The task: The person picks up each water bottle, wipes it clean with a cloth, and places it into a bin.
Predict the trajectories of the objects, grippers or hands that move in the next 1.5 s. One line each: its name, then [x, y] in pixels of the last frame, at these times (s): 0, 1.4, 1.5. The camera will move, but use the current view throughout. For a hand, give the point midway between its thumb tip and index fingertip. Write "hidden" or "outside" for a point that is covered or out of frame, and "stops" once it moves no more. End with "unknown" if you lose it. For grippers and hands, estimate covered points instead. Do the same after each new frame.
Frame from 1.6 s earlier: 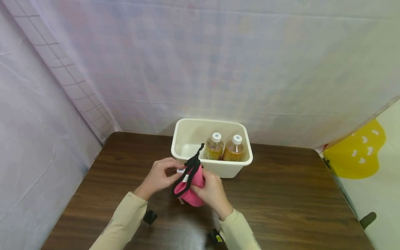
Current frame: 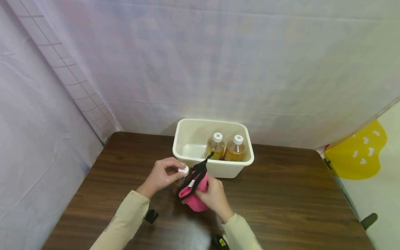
pink cloth with black trim: [195, 190] [195, 202] [194, 202]

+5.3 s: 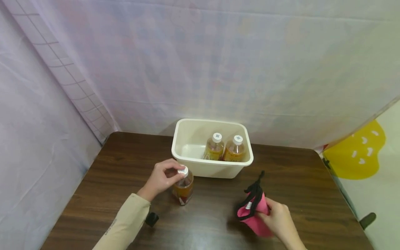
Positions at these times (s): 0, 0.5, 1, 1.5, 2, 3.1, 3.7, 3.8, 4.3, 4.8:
pink cloth with black trim: [254, 212] [270, 222] [266, 221] [270, 220] stops
right hand: [261, 208] [275, 215] [270, 214] [270, 212] [271, 211] [262, 171] [249, 162] stops

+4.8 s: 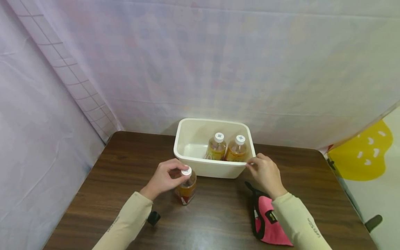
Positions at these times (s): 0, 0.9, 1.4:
white-capped bottle of amber drink: [186, 186] [188, 173] [187, 142]
left hand: [194, 173] [194, 155] [192, 122]

